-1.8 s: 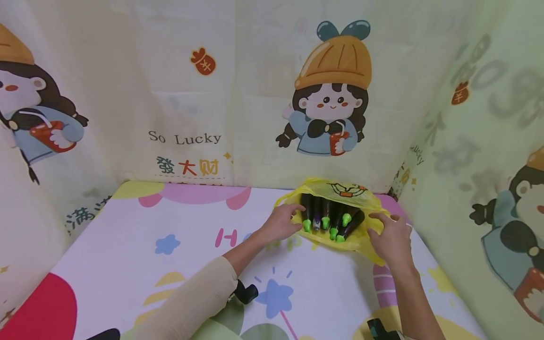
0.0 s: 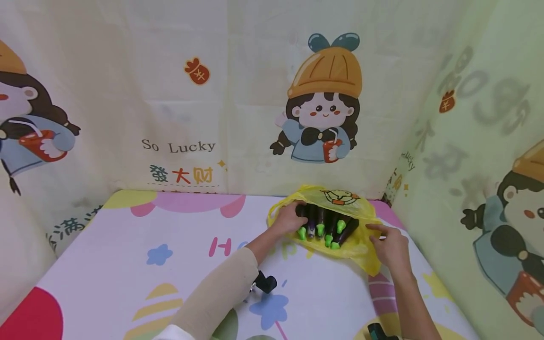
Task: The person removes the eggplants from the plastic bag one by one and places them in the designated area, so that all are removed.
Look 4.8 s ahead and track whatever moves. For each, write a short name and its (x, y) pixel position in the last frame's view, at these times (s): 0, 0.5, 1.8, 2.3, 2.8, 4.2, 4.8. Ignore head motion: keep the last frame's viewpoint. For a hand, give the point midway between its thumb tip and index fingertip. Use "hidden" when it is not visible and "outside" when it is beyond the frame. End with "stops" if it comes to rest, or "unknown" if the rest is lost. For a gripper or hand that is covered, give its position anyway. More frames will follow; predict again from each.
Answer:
dark eggplant with green stem: (302, 218) (300, 222) (259, 233) (250, 230) stops
left hand: (307, 213) (307, 217) (263, 233) (254, 228) (254, 229) (257, 223) (282, 226)

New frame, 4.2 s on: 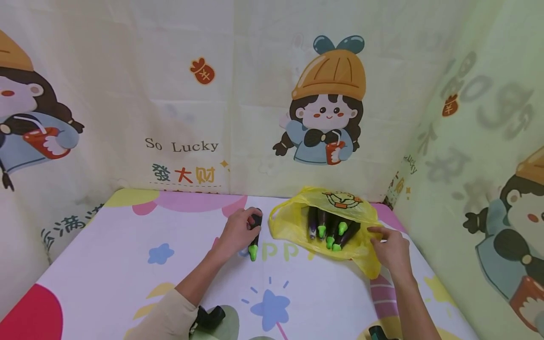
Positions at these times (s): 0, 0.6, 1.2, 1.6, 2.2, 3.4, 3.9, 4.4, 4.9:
left hand: (260, 223) (284, 227) (308, 226) (311, 220) (315, 217) (318, 218) stops

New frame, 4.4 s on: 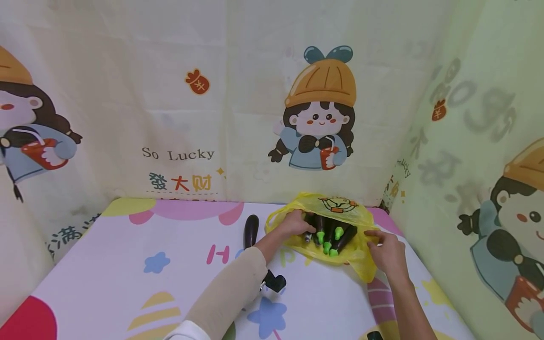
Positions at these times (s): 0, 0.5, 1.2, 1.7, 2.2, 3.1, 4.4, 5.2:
dark eggplant with grey stem: (309, 227) (306, 227) (305, 228) (306, 230) (304, 230) (295, 235) (267, 238) (242, 226)
left hand: (314, 224) (312, 227) (312, 230) (313, 232) (311, 232) (301, 241) (273, 244) (247, 230)

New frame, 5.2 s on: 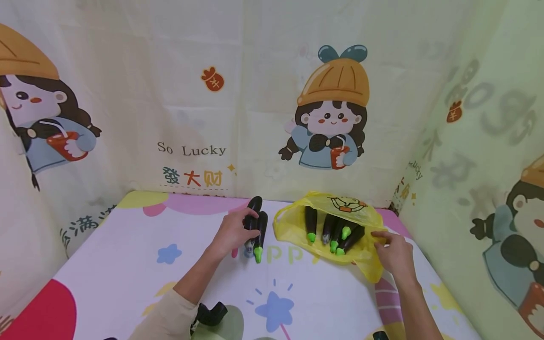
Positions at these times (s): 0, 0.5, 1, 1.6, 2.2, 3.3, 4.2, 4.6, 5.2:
dark eggplant with grey stem: (252, 222) (247, 226) (245, 231) stops
left hand: (257, 226) (251, 227) (249, 233) (251, 231) (252, 231) (250, 231) (250, 229) (253, 223) (279, 232)

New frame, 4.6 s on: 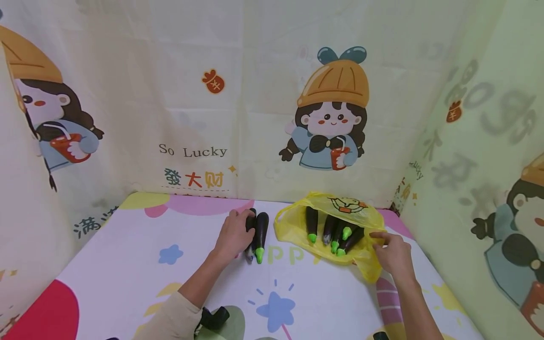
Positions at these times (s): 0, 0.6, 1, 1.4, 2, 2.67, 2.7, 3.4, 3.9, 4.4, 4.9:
left hand: (254, 224) (280, 232) (295, 233) (304, 230) (314, 225) (319, 221) (319, 221) (319, 221) (317, 220) (317, 220) (315, 226)

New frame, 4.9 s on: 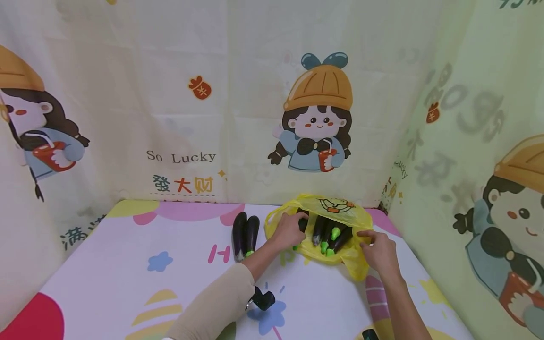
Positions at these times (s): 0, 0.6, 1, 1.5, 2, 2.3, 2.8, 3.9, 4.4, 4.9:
dark eggplant with green stem: (300, 230) (296, 232) (287, 232) (264, 227) (242, 224) (232, 220) (222, 223) (224, 234) stops
left hand: (305, 228) (303, 236) (295, 236) (272, 232) (249, 226) (238, 223) (224, 219) (225, 229) stops

